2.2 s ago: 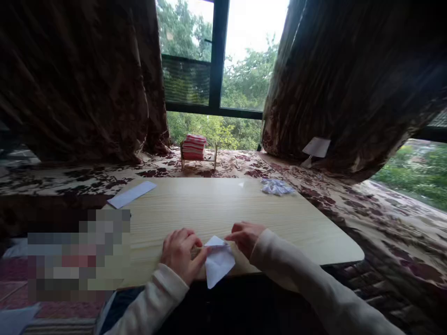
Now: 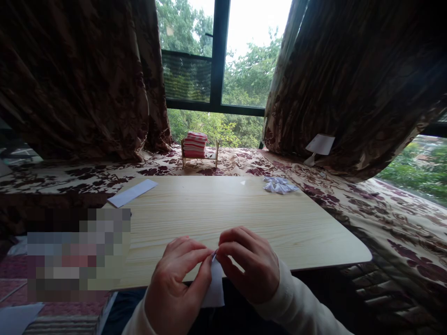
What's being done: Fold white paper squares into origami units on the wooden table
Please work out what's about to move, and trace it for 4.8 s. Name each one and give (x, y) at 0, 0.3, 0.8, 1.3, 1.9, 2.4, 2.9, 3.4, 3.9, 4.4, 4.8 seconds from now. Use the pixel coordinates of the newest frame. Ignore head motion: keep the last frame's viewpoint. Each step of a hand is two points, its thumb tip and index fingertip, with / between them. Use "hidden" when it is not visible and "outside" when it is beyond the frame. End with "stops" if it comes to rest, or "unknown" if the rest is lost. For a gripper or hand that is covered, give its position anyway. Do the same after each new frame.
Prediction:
folded white origami paper: (215, 280) (219, 275) (216, 276) (223, 277) (226, 278) (229, 264) (217, 244) (222, 245) stops
left hand: (210, 259)/(218, 258) (213, 259)/(220, 261) (214, 260)/(219, 263) (213, 257)/(215, 264) (220, 247)/(213, 263) (216, 246)/(212, 261) (213, 259)/(217, 260) (229, 283)/(229, 258) (220, 290)/(229, 261) (230, 288)/(230, 252) (229, 287)/(230, 253)
right hand: (222, 253)/(217, 260) (224, 251)/(221, 248) (222, 257)/(227, 262) (225, 241)/(226, 251) (218, 249)/(221, 261) (221, 245)/(222, 250) (223, 237)/(220, 230) (240, 236)/(239, 223) (230, 240)/(231, 245) (231, 246)/(226, 244) (232, 245)/(229, 248)

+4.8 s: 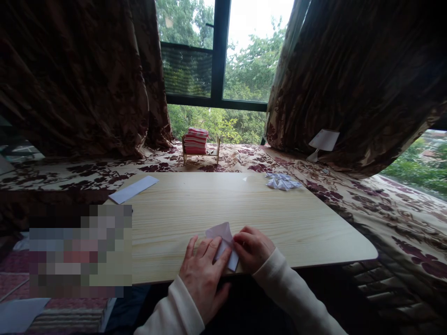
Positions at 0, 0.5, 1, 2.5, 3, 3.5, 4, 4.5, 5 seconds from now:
left hand: (232, 284)/(233, 250) (231, 281)/(233, 248) (225, 278)/(232, 250) (220, 232)/(220, 234) (212, 231)/(212, 229) (227, 263)/(229, 247) stops
right hand: (235, 242)/(232, 245) (231, 242)/(231, 244) (225, 234)/(222, 226) (235, 242)/(233, 245) (233, 242)/(232, 246) (230, 247)/(224, 241) (240, 255)/(229, 247) (234, 253)/(226, 245) (240, 250)/(232, 248)

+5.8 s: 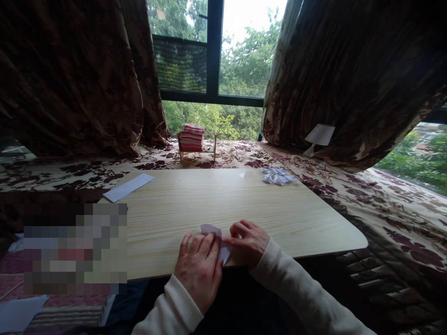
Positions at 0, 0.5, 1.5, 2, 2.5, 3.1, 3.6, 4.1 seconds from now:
left hand: (221, 257)/(223, 239) (222, 255)/(224, 236) (222, 255)/(225, 239) (222, 257)/(225, 241) (222, 256)/(227, 239) (209, 253)/(215, 239) (212, 236)/(212, 239) (207, 238)/(208, 240)
right hand: (230, 242)/(220, 240) (231, 242)/(225, 242) (225, 233)/(218, 232) (225, 235)/(221, 236) (239, 244)/(232, 243) (236, 243)/(225, 242) stops

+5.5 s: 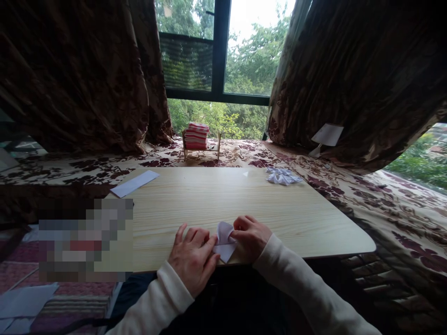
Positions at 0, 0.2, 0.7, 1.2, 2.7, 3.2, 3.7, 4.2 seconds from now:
left hand: (218, 253)/(220, 240) (217, 253)/(219, 240) (218, 254)/(221, 237) (220, 253)/(222, 235) (232, 265)/(229, 243) (230, 267)/(229, 245) stops
right hand: (234, 237)/(229, 239) (234, 235)/(228, 237) (231, 233)/(228, 234) (231, 234)/(229, 237) (233, 242)/(226, 237) (234, 245)/(233, 243) (245, 247)/(235, 243) (235, 243)/(228, 239)

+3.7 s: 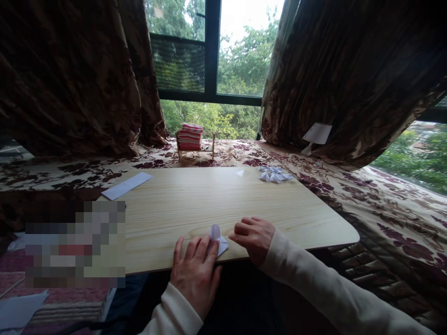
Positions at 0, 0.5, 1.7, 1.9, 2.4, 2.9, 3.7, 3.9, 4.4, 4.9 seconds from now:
left hand: (219, 261)/(221, 241) (218, 261)/(222, 239) (216, 260)/(219, 241) (216, 260)/(219, 240) (215, 260)/(218, 240) (214, 260)/(218, 239) (211, 259)/(218, 240) (212, 260)/(218, 240) (206, 243)/(213, 236) (209, 254)/(213, 240)
right hand: (236, 243)/(226, 239) (226, 239)/(220, 236) (225, 252)/(215, 238) (221, 250)/(213, 237) (225, 247)/(212, 234) (222, 243)/(214, 238) (230, 247)/(217, 241) (225, 246)/(215, 240) (225, 247)/(214, 240) (222, 250)/(213, 240)

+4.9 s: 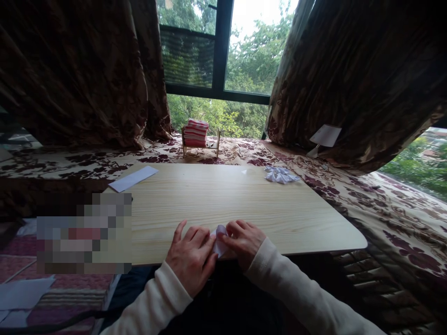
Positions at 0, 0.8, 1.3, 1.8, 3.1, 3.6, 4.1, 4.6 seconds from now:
left hand: (215, 252)/(219, 238) (210, 250)/(214, 239) (217, 254)/(221, 244) (217, 254)/(221, 243) (220, 273)/(222, 245) (227, 262)/(223, 241) (227, 257)/(223, 240) (227, 256)/(223, 237)
right hand: (227, 248)/(218, 238) (224, 244)/(213, 235) (228, 247)/(218, 234) (226, 242)/(222, 238) (235, 260)/(224, 244) (236, 258)/(223, 243) stops

